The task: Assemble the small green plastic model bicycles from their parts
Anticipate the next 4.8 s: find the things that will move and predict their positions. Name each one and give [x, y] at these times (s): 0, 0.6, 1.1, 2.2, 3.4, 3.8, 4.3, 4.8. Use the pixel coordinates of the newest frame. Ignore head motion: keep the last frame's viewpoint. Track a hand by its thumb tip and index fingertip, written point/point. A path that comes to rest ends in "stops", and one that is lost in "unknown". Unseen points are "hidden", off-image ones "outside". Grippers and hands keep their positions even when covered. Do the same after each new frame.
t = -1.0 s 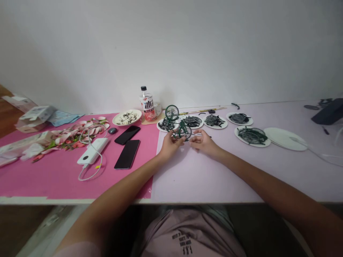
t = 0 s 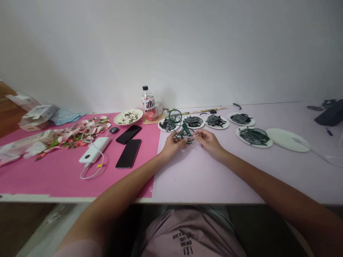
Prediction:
green model bicycle: [181, 127] [183, 127] [179, 126] [181, 126] [183, 127] [178, 124] [165, 120] [166, 121]
left hand: [190, 139]/[184, 134] [192, 141]/[185, 136] [188, 136]/[181, 133] [190, 139]/[183, 133] [193, 143]/[184, 135] [188, 138]/[179, 131] [176, 130]/[168, 126] [176, 132]/[168, 128]
right hand: [192, 136]/[194, 135] [192, 138]/[193, 137] [192, 139]/[196, 136] [192, 138]/[196, 135] [192, 139]/[191, 138] [191, 141]/[190, 136] [183, 150]/[179, 146] [174, 144]/[174, 144]

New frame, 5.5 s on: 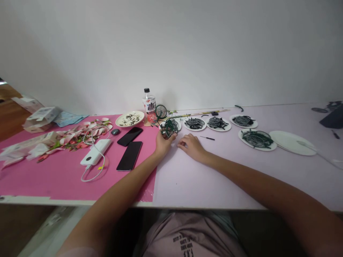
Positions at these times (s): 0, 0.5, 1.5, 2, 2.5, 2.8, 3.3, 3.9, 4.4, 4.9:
green model bicycle: [167, 124] [168, 124] [169, 124] [174, 125] stops
left hand: [178, 134]/[170, 130] [179, 134]/[170, 130] [180, 135]/[172, 130] [186, 137]/[177, 132] [186, 137]/[177, 132] stops
right hand: [178, 146]/[179, 147] [179, 145]/[178, 147] [181, 138]/[181, 139] [185, 133]/[184, 134] stops

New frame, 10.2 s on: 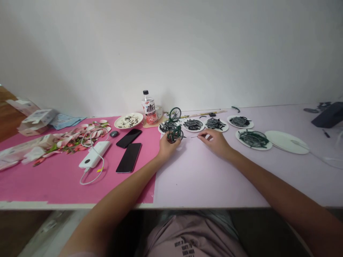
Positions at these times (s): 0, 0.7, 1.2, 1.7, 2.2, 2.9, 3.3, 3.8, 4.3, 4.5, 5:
small black screwdriver: [199, 136] [193, 140] [193, 141] [192, 141] [192, 140] [192, 139] [193, 140] stops
left hand: [181, 139]/[176, 136] [185, 141]/[180, 138] [185, 141]/[179, 138] [184, 140]/[179, 138] [185, 140]/[179, 138] [185, 140]/[179, 138] [186, 141]/[180, 138] stops
right hand: [199, 137]/[198, 137] [194, 143]/[191, 143] [193, 143]/[191, 143] [193, 143]/[189, 145] [193, 143]/[189, 143] [194, 143]/[189, 142] [193, 141]/[193, 142] [192, 140]/[196, 146] [192, 142]/[194, 143] stops

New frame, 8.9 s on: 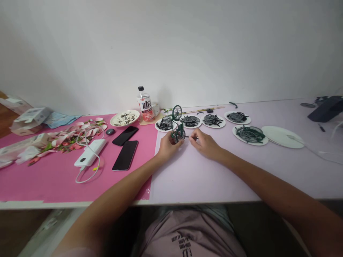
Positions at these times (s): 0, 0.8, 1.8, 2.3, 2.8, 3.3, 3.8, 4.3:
green model bicycle: [177, 125] [178, 125] [181, 126] [194, 129] [193, 129] [183, 122] stops
small black screwdriver: [191, 137] [191, 138] [197, 131] [201, 133] [200, 133] [196, 135] stops
left hand: [185, 141]/[180, 134] [185, 141]/[180, 134] [183, 139]/[179, 135] [179, 140]/[180, 133] [180, 138]/[180, 133] [181, 132]/[178, 134] stops
right hand: [190, 139]/[192, 140] [190, 139]/[194, 142] [196, 131]/[197, 136] [201, 127]/[199, 134] [200, 127]/[198, 135] [194, 130]/[195, 138] stops

